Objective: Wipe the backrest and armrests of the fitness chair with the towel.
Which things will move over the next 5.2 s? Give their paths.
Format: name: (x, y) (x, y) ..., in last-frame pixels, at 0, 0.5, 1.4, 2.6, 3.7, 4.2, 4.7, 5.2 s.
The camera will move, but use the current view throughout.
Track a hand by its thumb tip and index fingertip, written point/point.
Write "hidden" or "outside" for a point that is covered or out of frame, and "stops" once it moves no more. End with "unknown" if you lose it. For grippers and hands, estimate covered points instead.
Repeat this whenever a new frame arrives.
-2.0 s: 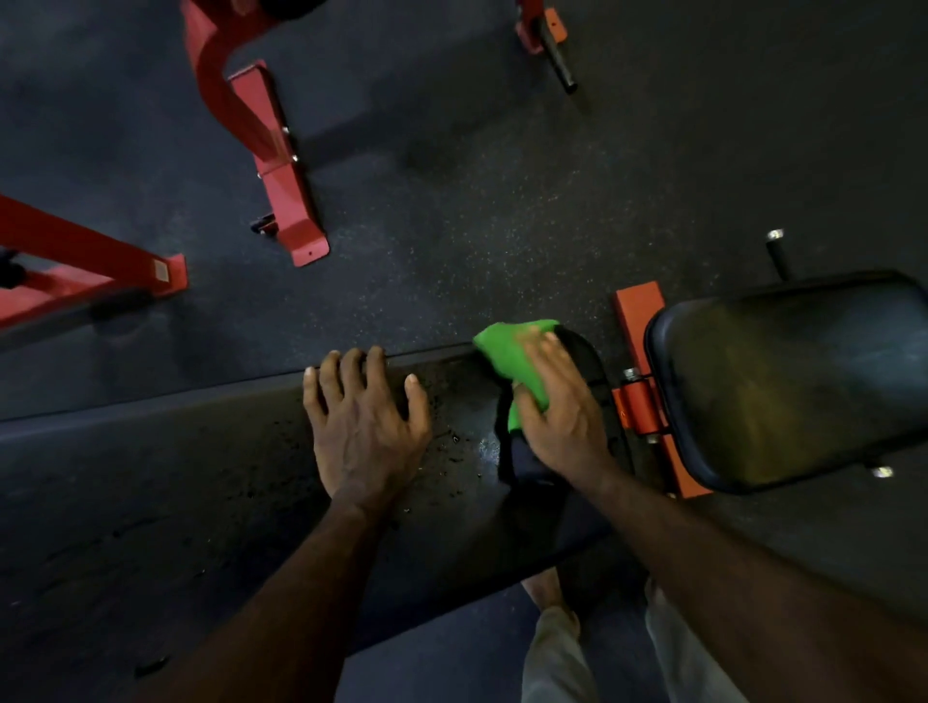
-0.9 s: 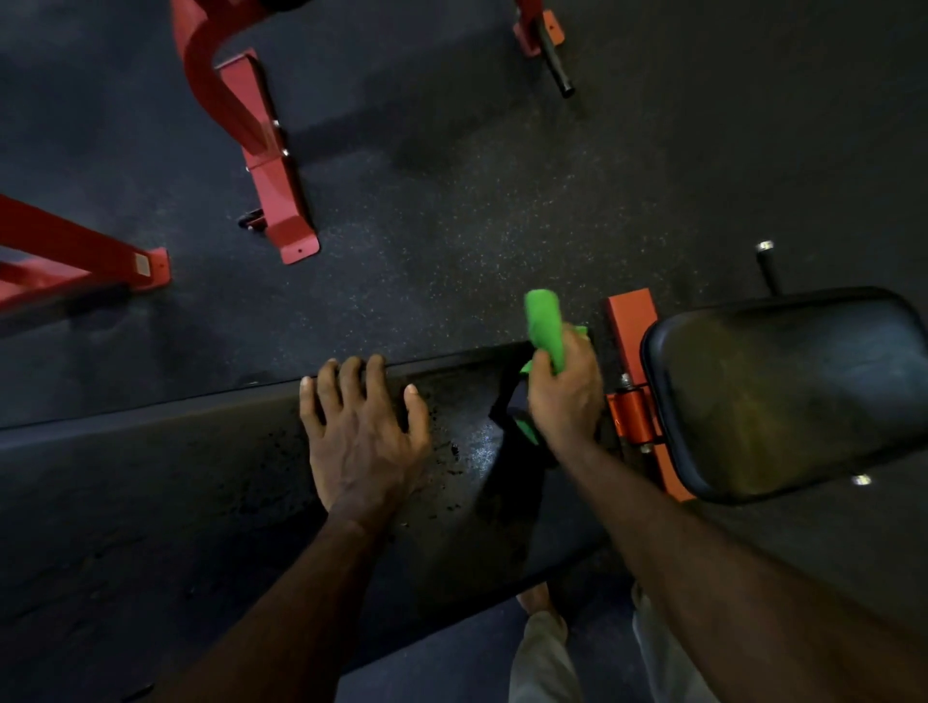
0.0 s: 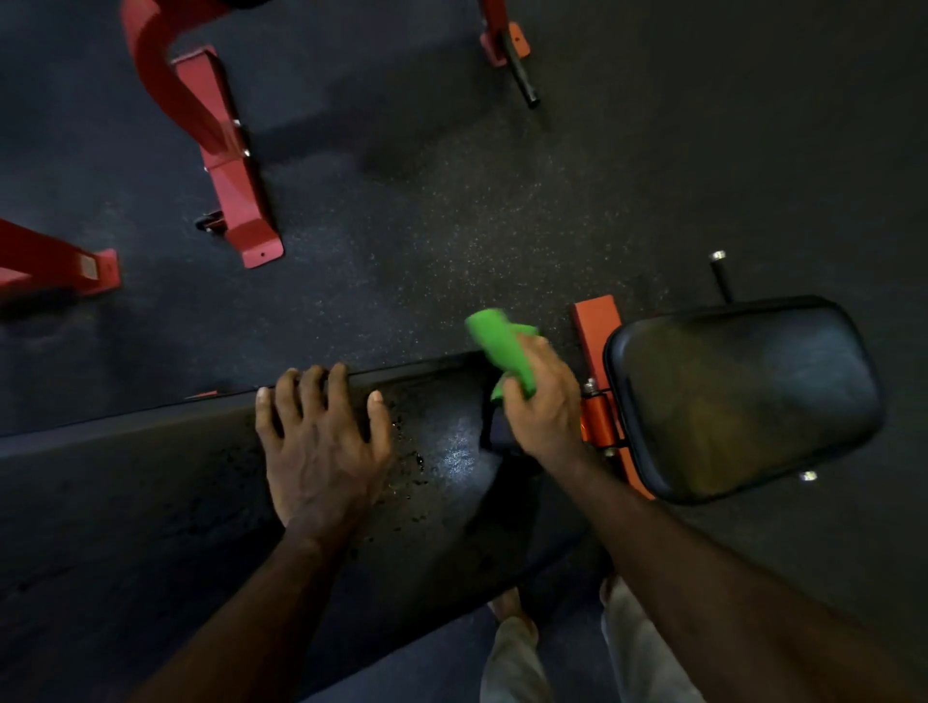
green towel: (506, 352) (547, 375) (507, 386) (542, 455) (575, 481) (562, 489) (438, 485) (491, 433)
right hand: (512, 380)/(517, 342) (540, 406)/(556, 371) (485, 428)/(514, 380) (530, 500)/(564, 458) (541, 515)/(579, 486) (539, 536)/(584, 499) (400, 548)/(436, 479) (457, 477)/(502, 429)

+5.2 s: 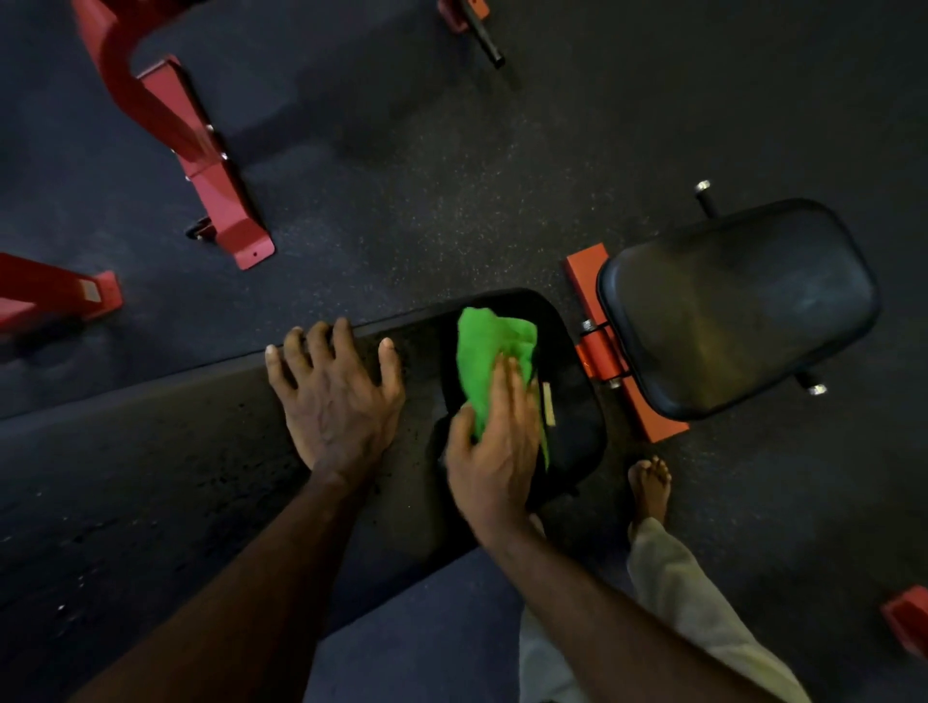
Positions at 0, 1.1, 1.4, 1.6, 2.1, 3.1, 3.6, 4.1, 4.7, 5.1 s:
green towel: (493, 365) (423, 309) (518, 300) (590, 332) (472, 368) (372, 336) (307, 338) (271, 328) (366, 301) (316, 312)
left hand: (383, 344)/(338, 327) (382, 344)/(339, 327) (383, 344)/(341, 325) (383, 343)/(340, 326) (379, 343)/(338, 329) (188, 395)/(168, 369) (191, 391)/(171, 369) (190, 391)/(175, 373) (197, 389)/(187, 367) (204, 389)/(196, 362)
right hand: (466, 411)/(503, 360) (435, 351)/(431, 293) (514, 343)/(531, 303) (569, 362)/(589, 347) (481, 424)/(488, 364) (355, 374)/(381, 316) (323, 373)/(323, 313) (268, 357)/(291, 314) (362, 331)/(388, 298) (305, 343)/(335, 306)

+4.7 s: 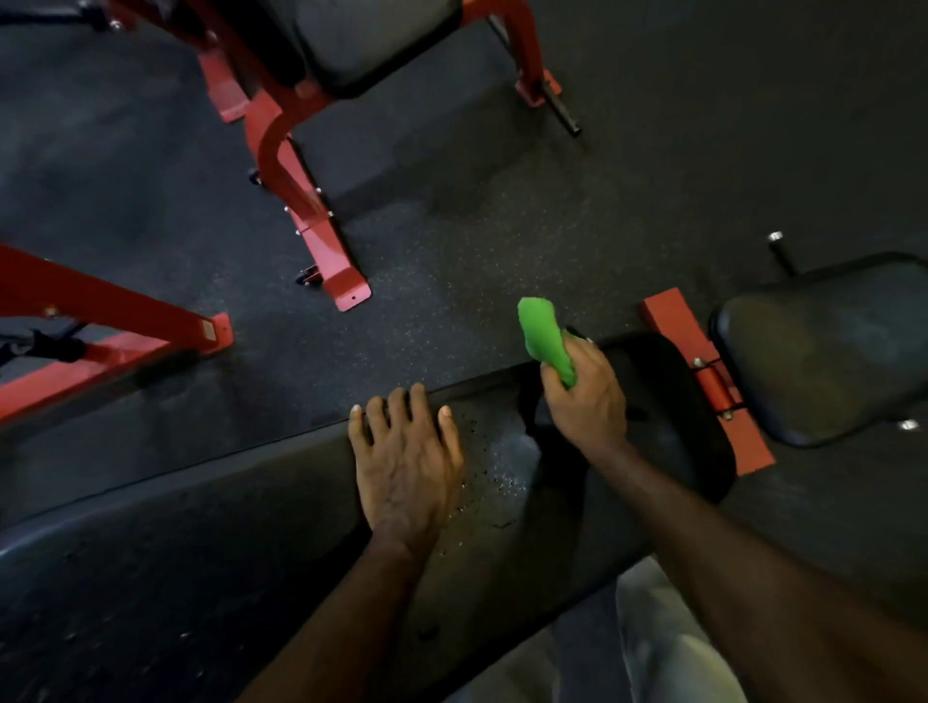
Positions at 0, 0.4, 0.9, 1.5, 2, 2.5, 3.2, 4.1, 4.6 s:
green towel: (547, 342) (514, 351) (495, 417) (562, 439) (595, 454) (641, 468) (665, 444) (722, 434) (644, 481)
left hand: (444, 413)/(417, 396) (446, 413)/(421, 392) (451, 424)/(426, 391) (455, 418)/(433, 396) (504, 447)/(501, 394) (611, 472)/(601, 422) (655, 475)/(625, 422) (685, 479)/(658, 433) (664, 455)/(633, 409)
right hand: (549, 367)/(560, 340) (511, 377)/(522, 346) (490, 464)/(501, 415) (545, 481)/(569, 441) (600, 497)/(615, 452) (619, 505)/(647, 477) (655, 480)/(679, 448) (700, 459)/(720, 438) (633, 524)/(653, 481)

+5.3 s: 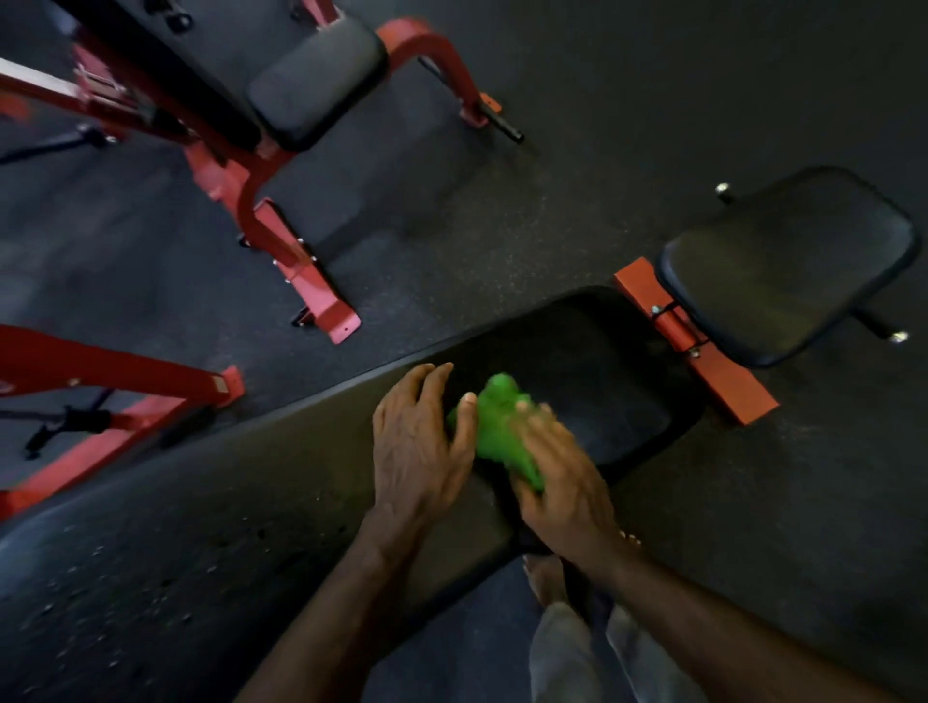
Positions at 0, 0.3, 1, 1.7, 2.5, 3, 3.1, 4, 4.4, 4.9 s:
green towel: (503, 425) (429, 471) (413, 406) (400, 341) (341, 391) (414, 349) (360, 390) (464, 391) (482, 474) (366, 546)
left hand: (468, 396)/(448, 367) (369, 395)/(348, 364) (299, 416)/(292, 409) (302, 412)/(296, 410) (301, 410)/(295, 412) (303, 408)/(298, 406) (306, 411)/(298, 407) (303, 406)/(300, 404) (350, 482)/(352, 436) (294, 540)/(298, 484)
right hand: (514, 463)/(517, 413) (450, 510)/(446, 454) (424, 447)/(433, 390) (398, 374)/(415, 338) (368, 431)/(353, 379) (410, 388)/(432, 346) (373, 439)/(371, 382) (457, 438)/(483, 394) (453, 519)/(494, 478) (386, 613)/(388, 546)

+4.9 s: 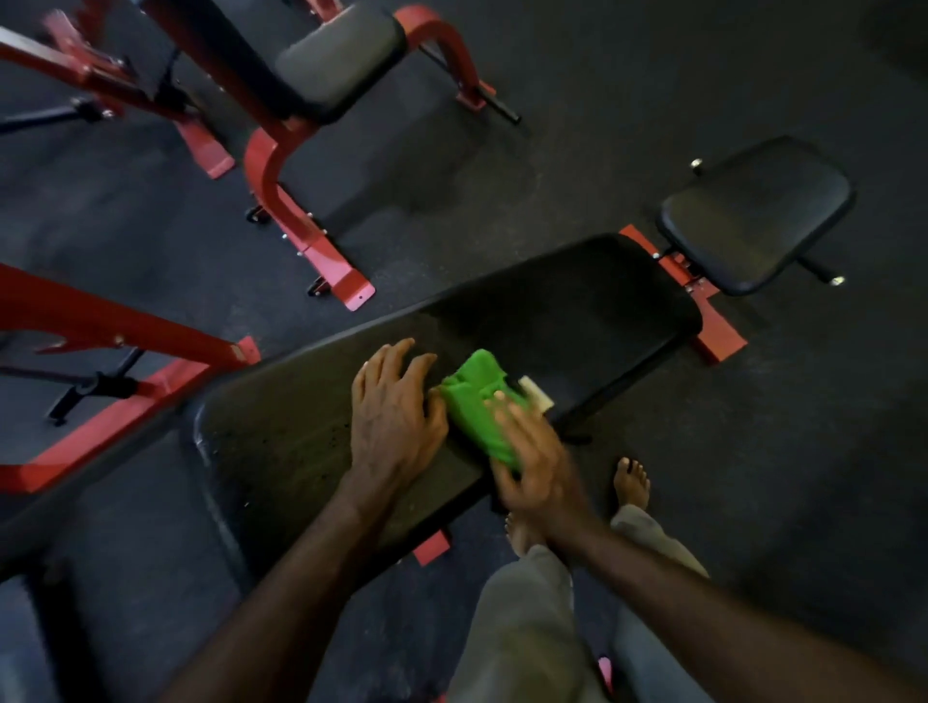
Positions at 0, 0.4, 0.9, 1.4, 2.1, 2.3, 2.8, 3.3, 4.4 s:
green towel: (483, 403) (477, 392) (395, 435) (416, 394) (346, 410) (332, 402) (288, 402) (372, 324) (420, 282)
left hand: (434, 396)/(428, 359) (384, 424)/(372, 381) (296, 460)/(271, 420) (280, 466)/(245, 429) (253, 459)/(228, 431) (255, 457)/(230, 429) (281, 459)/(236, 428) (324, 361)/(295, 339) (342, 346)/(323, 341)
right hand: (501, 450)/(502, 399) (484, 436)/(501, 388) (401, 497)/(413, 438) (405, 442)/(436, 394) (337, 459)/(365, 415) (358, 438)/(355, 384) (316, 456)/(286, 402) (391, 355)/(385, 312) (420, 301)/(425, 277)

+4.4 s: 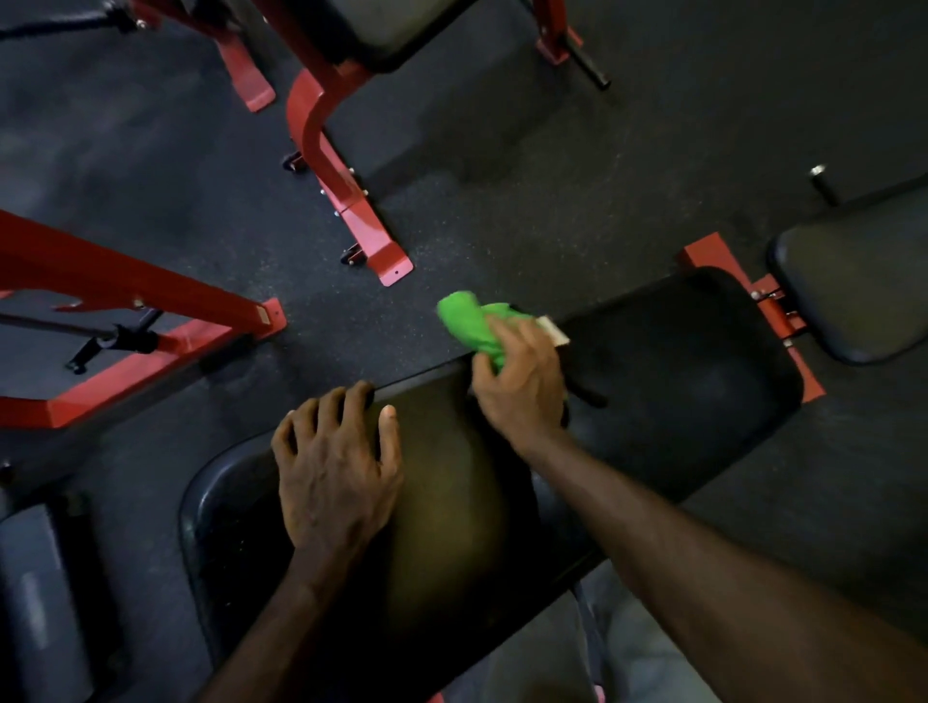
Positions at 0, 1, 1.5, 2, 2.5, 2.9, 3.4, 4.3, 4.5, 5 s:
green towel: (486, 328) (492, 330) (386, 397) (281, 450) (183, 510) (166, 562) (150, 570) (204, 694) outside outside
left hand: (386, 415)/(363, 393) (380, 412)/(363, 390) (300, 422)/(311, 407) (198, 480)/(219, 455) (202, 507)/(222, 481) (164, 533)/(209, 505) (141, 576)/(203, 556) (183, 571)/(209, 552) (180, 577)/(207, 556) (208, 575)/(220, 545)
right hand: (483, 353)/(492, 320) (489, 366)/(503, 330) (397, 450)/(391, 388) (317, 492)/(304, 431) (225, 568)/(199, 510) (230, 612)/(175, 559) (137, 621)/(159, 546) outside/(182, 692) outside outside

